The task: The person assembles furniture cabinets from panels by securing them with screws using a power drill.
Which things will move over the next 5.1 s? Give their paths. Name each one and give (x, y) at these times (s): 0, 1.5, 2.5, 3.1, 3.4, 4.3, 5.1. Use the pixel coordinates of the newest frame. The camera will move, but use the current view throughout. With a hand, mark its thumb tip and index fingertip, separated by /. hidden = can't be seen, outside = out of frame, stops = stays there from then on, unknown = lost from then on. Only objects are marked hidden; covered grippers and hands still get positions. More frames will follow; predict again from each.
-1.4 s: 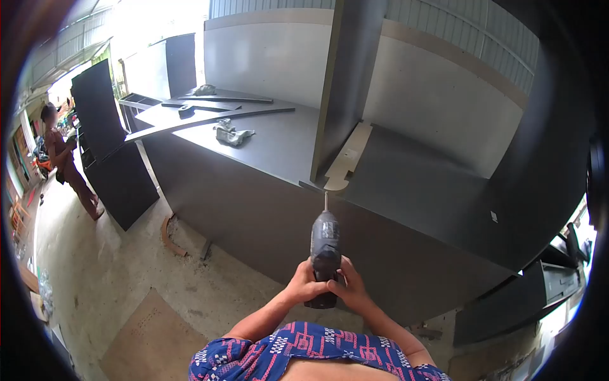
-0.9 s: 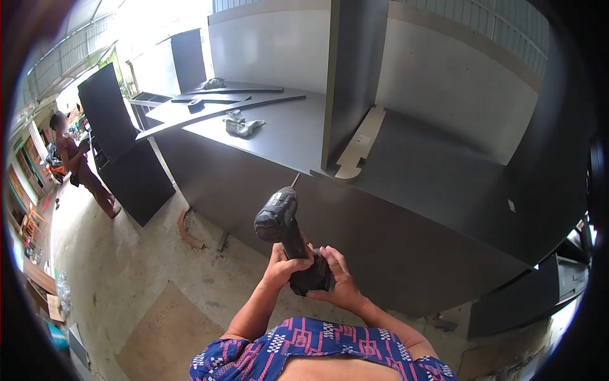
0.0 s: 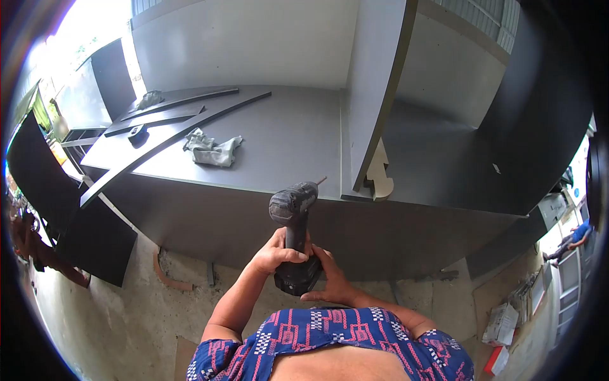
black Makita cordless drill: (296, 236) (255, 247) (161, 232) (164, 229) (168, 230) (175, 227) (133, 214)
left hand: (302, 257)/(309, 241) (275, 265)/(269, 248) (167, 260)/(168, 233) (147, 249)/(172, 243) (151, 249)/(176, 244) (157, 247)/(184, 244) (126, 243)/(143, 230)
right hand: (302, 300)/(313, 245) (280, 298)/(274, 242) (140, 241)/(156, 215) (147, 206)/(160, 202) (153, 203)/(166, 202) (157, 202)/(172, 203) (116, 194)/(126, 195)

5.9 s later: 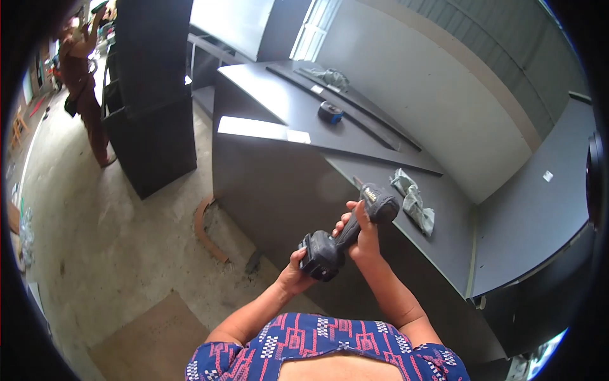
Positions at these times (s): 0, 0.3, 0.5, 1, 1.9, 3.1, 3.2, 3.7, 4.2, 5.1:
black Makita cordless drill: (348, 233) (348, 234) (347, 234) (355, 233) (348, 229) (345, 227) (346, 227) (308, 194) (282, 178) (275, 172)
left hand: (304, 246)/(325, 241) (271, 266)/(275, 262) (237, 299)/(230, 292) (231, 297)/(218, 283) (305, 249)/(321, 248) (303, 248)/(322, 258) (299, 254)/(320, 259) (245, 214)/(272, 220) (229, 190)/(255, 197) (227, 181)/(251, 190)
right hand: (364, 202)/(351, 205) (366, 202)/(349, 203) (366, 202)/(350, 203) (373, 205)/(356, 199) (363, 206)/(347, 201) (365, 200)/(347, 204) (368, 200)/(346, 201) (336, 159)/(313, 165) (300, 144)/(291, 156) (289, 142)/(285, 153)

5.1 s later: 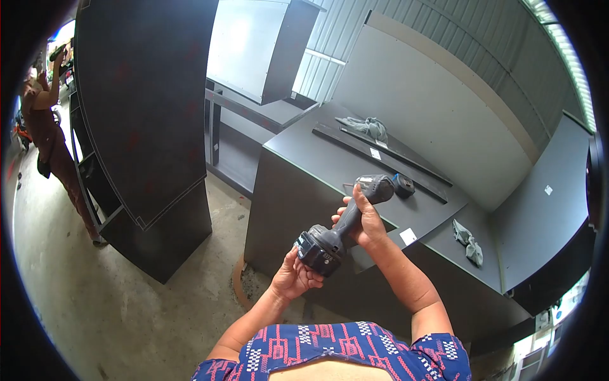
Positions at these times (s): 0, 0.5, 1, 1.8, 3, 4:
black Makita cordless drill: (346, 223) (340, 224) (299, 192) (267, 180) (293, 149) (302, 136)
left hand: (292, 246)/(319, 248) (293, 247)/(319, 250) (258, 216)/(286, 222) (234, 203)/(262, 208) (256, 152)/(247, 145) (273, 149)/(271, 146)
right hand: (360, 188)/(348, 200) (340, 199)/(342, 200) (299, 159)/(296, 165) (259, 153)/(262, 157) (296, 116)/(293, 135) (296, 103)/(298, 124)

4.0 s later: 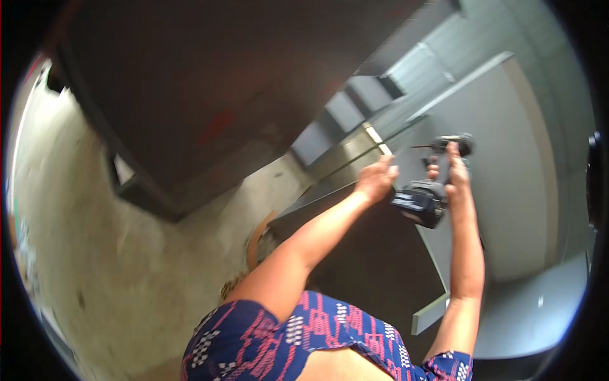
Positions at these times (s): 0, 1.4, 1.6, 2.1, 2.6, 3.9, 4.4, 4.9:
black Makita cordless drill: (438, 178) (433, 174) (434, 176) (430, 177) (428, 175) (519, 134) (537, 75) (526, 96)
left hand: (395, 168)/(389, 157) (394, 172)/(389, 159) (394, 173)/(390, 160) (393, 172)/(387, 159) (370, 222)/(359, 209) (428, 124)/(439, 125) (464, 20)/(465, 55) (450, 50)/(448, 76)
right hand: (454, 140)/(437, 158) (448, 143)/(432, 158) (449, 145)/(434, 156) (447, 141)/(430, 151) (445, 141)/(430, 149) (578, 121)/(539, 82) unknown

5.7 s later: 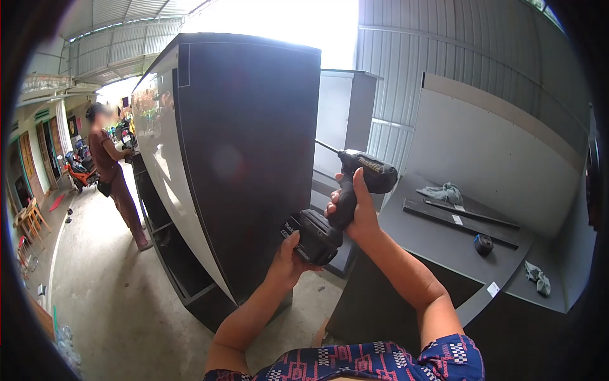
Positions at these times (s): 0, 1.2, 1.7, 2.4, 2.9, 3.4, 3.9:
black Makita cordless drill: (343, 208) (341, 263) (330, 268) (325, 271) (331, 295) (324, 293) (324, 293)
left hand: (295, 231)/(315, 229) (298, 281)/(306, 273) (290, 283)/(302, 280) (287, 285)/(295, 281) (300, 308)/(307, 307) (298, 302)/(305, 302) (297, 304)/(304, 305)
right hand: (364, 170)/(340, 179) (349, 237)/(337, 241) (338, 243)/(328, 248) (332, 247)/(324, 251) (335, 276)/(329, 280) (327, 272)/(322, 279) (328, 273)/(320, 280)

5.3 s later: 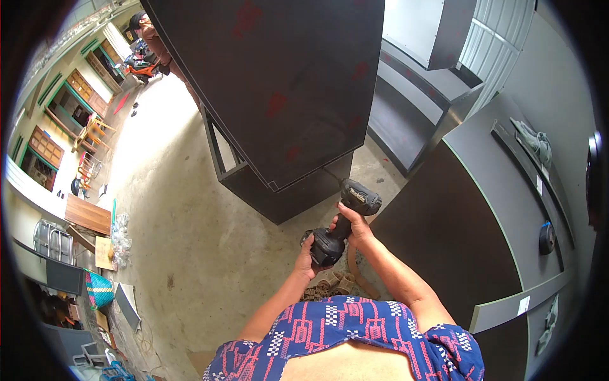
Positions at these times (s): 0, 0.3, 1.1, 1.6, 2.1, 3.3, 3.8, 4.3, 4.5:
black Makita cordless drill: (341, 225) (339, 225) (311, 245) (278, 256) (275, 256) (273, 247) (265, 242) (236, 229) (228, 225)
left hand: (310, 235)/(325, 236) (308, 235)/(323, 236) (278, 244)/(289, 243) (249, 254)/(262, 253) (247, 254)/(261, 253) (241, 243)/(260, 239) (231, 237)/(256, 230) (216, 219)/(250, 207) (207, 212)/(243, 200)
right hand: (341, 205)/(337, 206) (340, 207)/(336, 207) (307, 235)/(307, 228) (276, 251)/(276, 243) (273, 251)/(274, 243) (257, 250)/(260, 232) (244, 251)/(249, 229) (183, 243)/(209, 188) (176, 236)/(203, 180)

